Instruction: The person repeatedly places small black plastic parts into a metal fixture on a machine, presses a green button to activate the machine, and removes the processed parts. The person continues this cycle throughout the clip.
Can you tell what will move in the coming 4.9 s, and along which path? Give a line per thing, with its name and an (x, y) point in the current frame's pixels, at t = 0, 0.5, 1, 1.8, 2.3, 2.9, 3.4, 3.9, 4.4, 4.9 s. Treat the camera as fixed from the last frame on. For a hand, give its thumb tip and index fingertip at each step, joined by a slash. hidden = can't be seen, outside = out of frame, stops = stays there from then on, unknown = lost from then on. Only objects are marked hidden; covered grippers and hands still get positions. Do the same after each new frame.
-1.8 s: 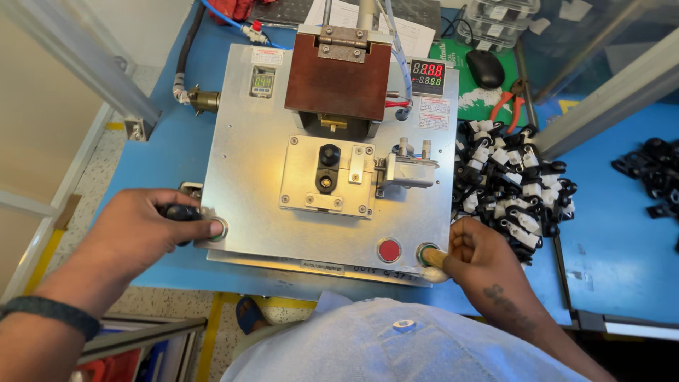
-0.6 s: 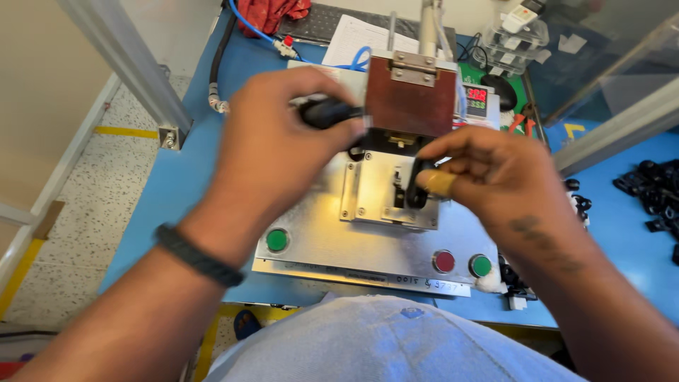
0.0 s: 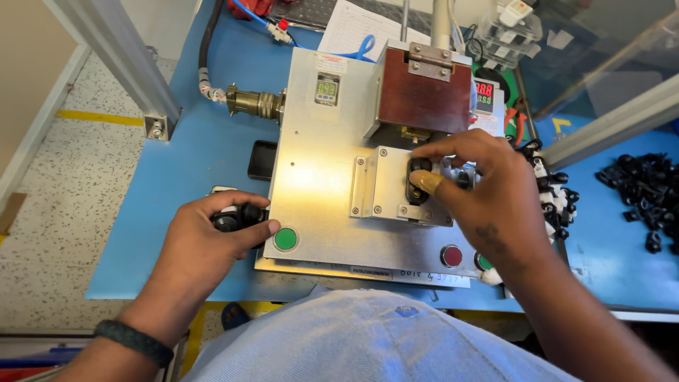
bunch of black plastic parts: (236, 218) (258, 218) (208, 218) hidden hidden hidden hidden hidden hidden hidden
left hand: (279, 227)/(269, 214) (303, 243)/(276, 224) (245, 223)/(232, 214) outside (276, 253)/(270, 226) (296, 239)/(288, 232) (297, 241)/(283, 230) (382, 96)/(365, 72) (472, 83)/(461, 58) (441, 141)/(433, 116)
right hand: (423, 185)/(427, 158) (491, 264)/(490, 261) (519, 217)/(531, 192) (431, 180)/(431, 166) (433, 193)/(434, 174) (484, 265)/(484, 262) (482, 265)/(481, 257) (485, 265)/(482, 256) (488, 261)/(487, 256) (528, 268)/(512, 256)

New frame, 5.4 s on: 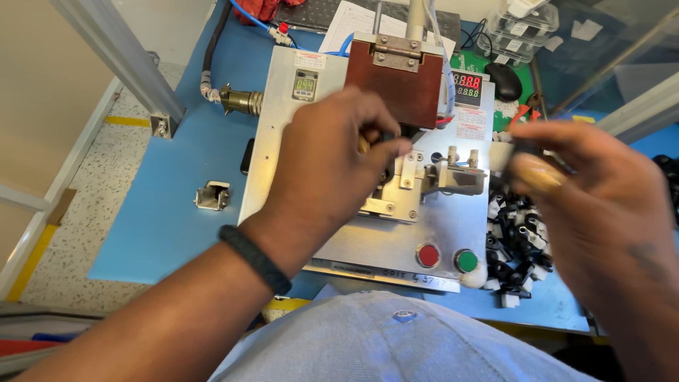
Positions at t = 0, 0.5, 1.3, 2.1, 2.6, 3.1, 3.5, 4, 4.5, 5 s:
black plastic part: (384, 170) (230, 205) (227, 219) (213, 220) (201, 209) (234, 217) (238, 217) (237, 214) (217, 214) (335, 176)
black plastic part: (520, 161) (403, 175) (395, 172) (395, 172) (395, 175) (395, 179) (384, 175) stops
left hand: (402, 149)/(384, 134) (223, 185)/(222, 186) (264, 228)/(261, 221) (240, 205)/(233, 205) (228, 196)/(230, 208) (260, 224)/(257, 225) (266, 228)/(264, 220) (272, 225)/(266, 219) (262, 223)/(251, 214) (377, 180)/(365, 151)
right hand: (514, 178)/(509, 149) (375, 169)/(375, 143) (473, 268)/(474, 260) (385, 172)/(385, 146) (382, 160)/(384, 148) (387, 168)/(388, 153) (460, 233)/(489, 222) (467, 262)/(470, 261) (476, 260)/(468, 253) (520, 273)/(520, 263)

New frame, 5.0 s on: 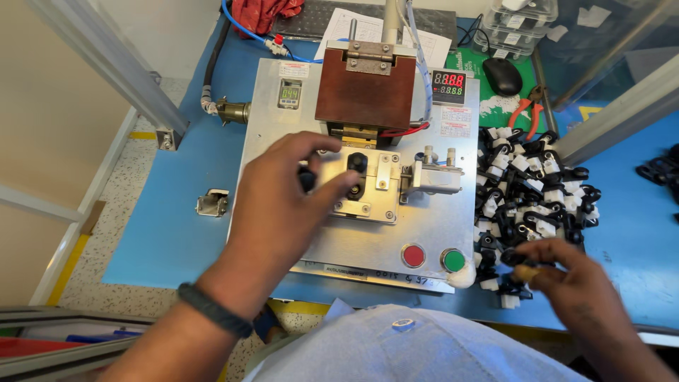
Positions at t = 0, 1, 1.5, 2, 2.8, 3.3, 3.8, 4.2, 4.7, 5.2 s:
black plastic part: (306, 179) (180, 226) (206, 222) (207, 223) (189, 225) (179, 226) hidden hidden hidden hidden
black plastic part: (355, 176) (213, 213) hidden hidden (186, 216) (211, 220) hidden hidden hidden hidden
black plastic part: (515, 261) (382, 178) (364, 178) (364, 178) (373, 177) (371, 180) (359, 178) (352, 176) stops
left hand: (344, 181)/(330, 153) (217, 214)/(213, 208) (245, 231)/(239, 223) (244, 234)/(244, 219) (194, 220)/(200, 215) (217, 227)/(222, 223) (229, 236)/(233, 227) (238, 236)/(236, 225) (248, 236)/(238, 234) (231, 210)/(225, 210)
right hand: (514, 267)/(515, 256) (355, 179)/(347, 150) (445, 239)/(469, 219) (454, 265)/(465, 265) (350, 161)/(343, 146) (361, 164)/(374, 155) (358, 164)/(371, 163) (455, 269)/(469, 258) (452, 266)/(460, 258) (482, 248)/(486, 253)

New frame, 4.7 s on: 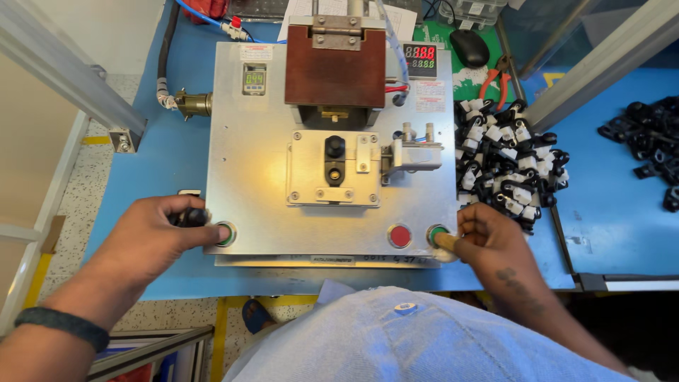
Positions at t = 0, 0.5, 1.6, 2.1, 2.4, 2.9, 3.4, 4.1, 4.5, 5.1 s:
black plastic part: (334, 160) (334, 160) (171, 132) hidden hidden hidden hidden hidden hidden hidden
black plastic part: hidden hidden (355, 159) (347, 157) (340, 160) (340, 160) (343, 157) (346, 156) (350, 160) (333, 157)
left hand: (228, 230)/(217, 230) (207, 204)/(200, 205) (180, 120)/(173, 115) (210, 228)/(204, 211) (220, 229)/(206, 215) (221, 231)/(207, 219) (179, 212)/(181, 192) (175, 216)/(182, 209) (209, 230)/(198, 230) (227, 232)/(209, 223)
right hand: (438, 240)/(445, 231) (465, 220)/(469, 225) (335, 158)/(328, 135) (324, 157)/(318, 126) (431, 221)/(456, 196) (446, 242)/(445, 229) (327, 154)/(326, 129) (332, 147)/(330, 130) (339, 146)/(340, 130) (441, 241)/(449, 238)

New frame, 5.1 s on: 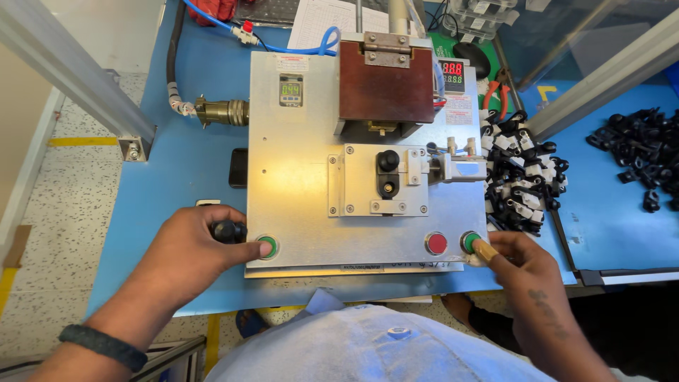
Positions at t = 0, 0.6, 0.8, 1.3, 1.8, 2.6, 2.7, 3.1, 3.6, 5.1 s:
black plastic part: (387, 174) (387, 174) (387, 174) (387, 174) (387, 174) (387, 179) (386, 179) (215, 213) hidden hidden
black plastic part: hidden hidden hidden hidden hidden (534, 225) (519, 199) (384, 169) (379, 166) (386, 174)
left hand: (273, 246)/(250, 236) (275, 242)/(255, 236) (272, 242)/(253, 236) (271, 239)/(248, 231) (263, 240)/(233, 228) (398, 173)/(387, 146) (394, 166)/(388, 143) (213, 201)/(214, 194) (253, 243)/(236, 231) unknown
right hand: (476, 245)/(480, 241) (470, 240)/(469, 236) (469, 238)/(470, 232) (464, 236)/(467, 233) (461, 233)/(464, 227) (546, 221)/(545, 205) (538, 204)/(536, 185) (363, 164)/(375, 149) (441, 165)/(449, 148) (386, 166)/(375, 146)

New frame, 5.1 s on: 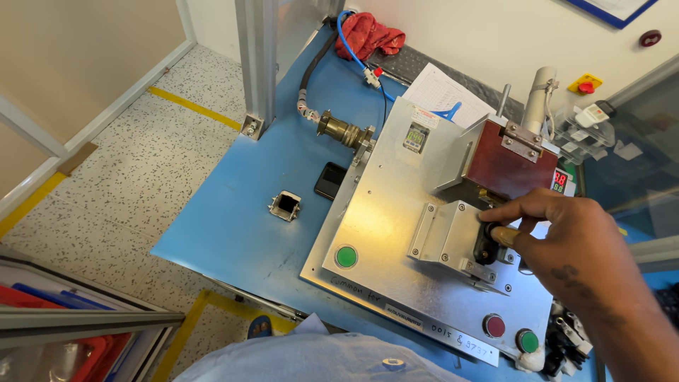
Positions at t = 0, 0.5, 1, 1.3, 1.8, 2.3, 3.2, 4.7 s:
black plastic part: (486, 243) (486, 239) (485, 237) (482, 235) (482, 235) (482, 235) (421, 173) hidden
black plastic part: hidden hidden hidden hidden hidden (582, 288) (493, 246) (476, 235)
right hand: (496, 237)/(488, 216) (492, 231)/(493, 217) (494, 231)/(499, 208) (671, 294)/(628, 273) (524, 339)/(521, 334) (577, 300)/(587, 289) (515, 254)/(511, 225) (560, 294)/(580, 268)

